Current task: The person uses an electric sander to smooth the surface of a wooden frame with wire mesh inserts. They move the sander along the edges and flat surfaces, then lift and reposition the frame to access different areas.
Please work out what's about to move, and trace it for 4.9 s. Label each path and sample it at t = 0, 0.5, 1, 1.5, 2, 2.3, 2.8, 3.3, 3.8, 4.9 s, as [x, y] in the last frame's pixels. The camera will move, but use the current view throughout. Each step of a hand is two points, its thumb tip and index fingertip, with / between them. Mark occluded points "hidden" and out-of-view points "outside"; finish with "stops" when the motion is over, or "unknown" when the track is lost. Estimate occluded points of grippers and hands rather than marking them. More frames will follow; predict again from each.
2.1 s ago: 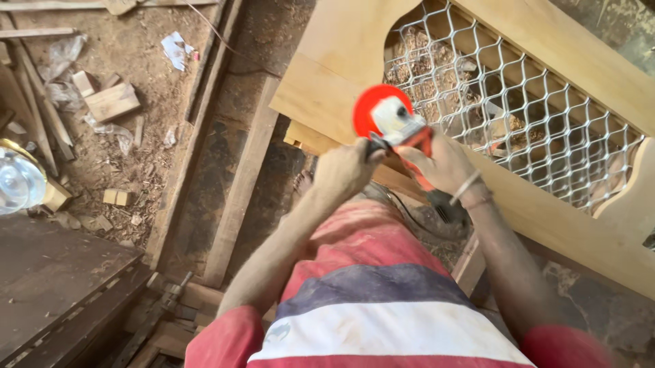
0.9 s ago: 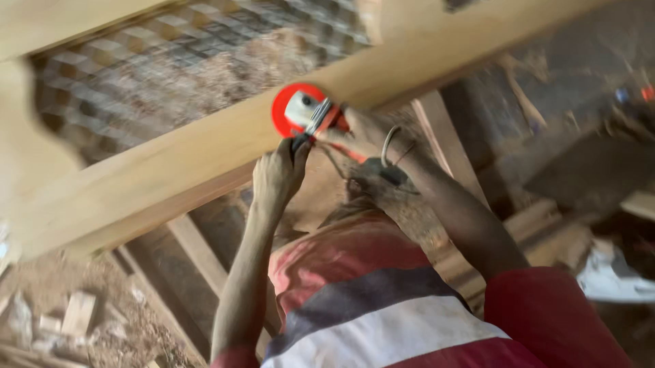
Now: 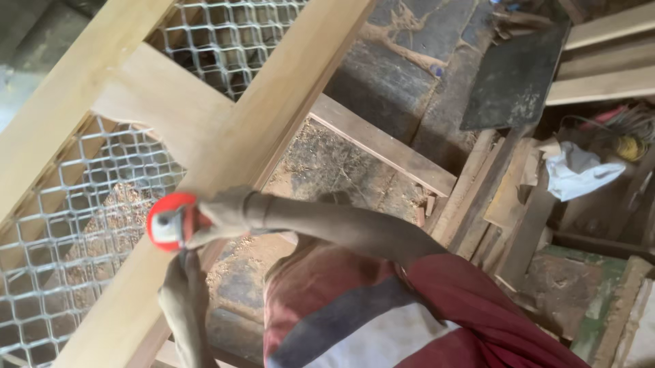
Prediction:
orange and black corded disc sander: [194, 221] [288, 100] [490, 7] [509, 32] [503, 28] [513, 32] [545, 28] [568, 11] [594, 36] outside
left hand: [193, 256]/[195, 259] [275, 119]/[268, 120] [459, 17]/outside [471, 95]/[458, 88] [458, 90]/[455, 77] [464, 88]/[459, 69] [343, 127]/[346, 131] [293, 196]/[295, 215] [346, 200]/[347, 218] [386, 121]/[386, 142]
right hand: [195, 251]/[223, 226] [287, 108]/[296, 103] [477, 25]/[468, 21] [487, 67]/[471, 66] [484, 55]/[465, 55] [496, 61]/[476, 56] [533, 68]/[507, 51] [558, 57]/[529, 37] [581, 72]/[547, 54] [628, 24]/[596, 13]

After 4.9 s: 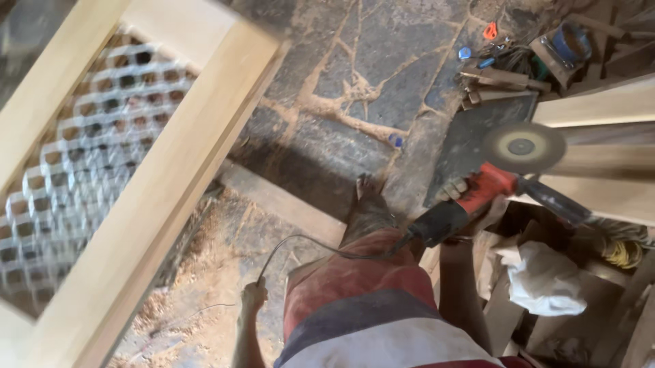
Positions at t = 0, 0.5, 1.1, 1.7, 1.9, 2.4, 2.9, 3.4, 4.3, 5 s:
orange and black corded disc sander: [485, 188] [479, 50] outside [280, 12] [276, 57] [262, 77] [262, 69] [266, 66] stops
left hand: [265, 269]/[269, 288] [305, 166]/[296, 170] outside outside/[296, 9] [294, 49]/[289, 60] [280, 65]/[271, 78] [275, 63]/[268, 81] outside/[313, 18] [358, 125]/[364, 130] [391, 228]/[393, 221]
right hand: [505, 202]/[470, 180] [512, 34]/[473, 26] outside outside [332, 20]/[337, 22] [330, 24]/[335, 32] [344, 35]/[351, 42] outside outside [304, 135]/[292, 134]

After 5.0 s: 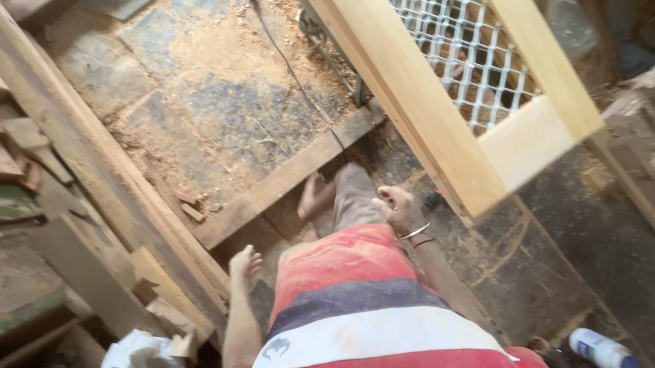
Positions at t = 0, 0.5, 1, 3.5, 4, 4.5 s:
wooden frame with wire mesh inserts: [466, 77] [466, 77] [466, 77] hidden outside outside
left hand: [252, 240]/[257, 245] [221, 90]/[216, 96] outside outside outside outside
right hand: [375, 201]/[381, 191] outside outside unknown

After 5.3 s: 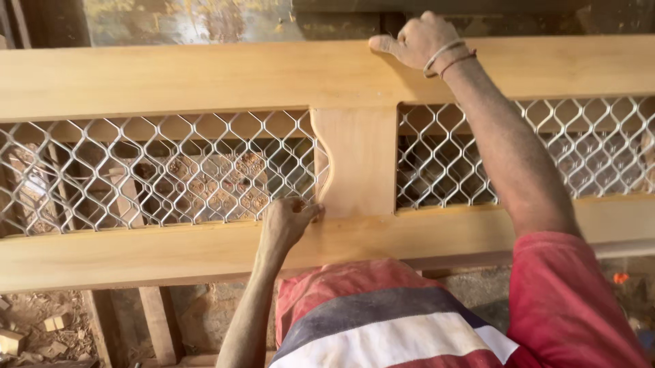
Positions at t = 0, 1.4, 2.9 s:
wooden frame with wire mesh inserts: [356, 162] [359, 162] [349, 148]
left hand: [321, 207]/[310, 216] [313, 218]/[297, 207] [175, 253]/[187, 236]
right hand: [376, 47]/[421, 60] [374, 53]/[404, 56] [355, 67]/[396, 50]

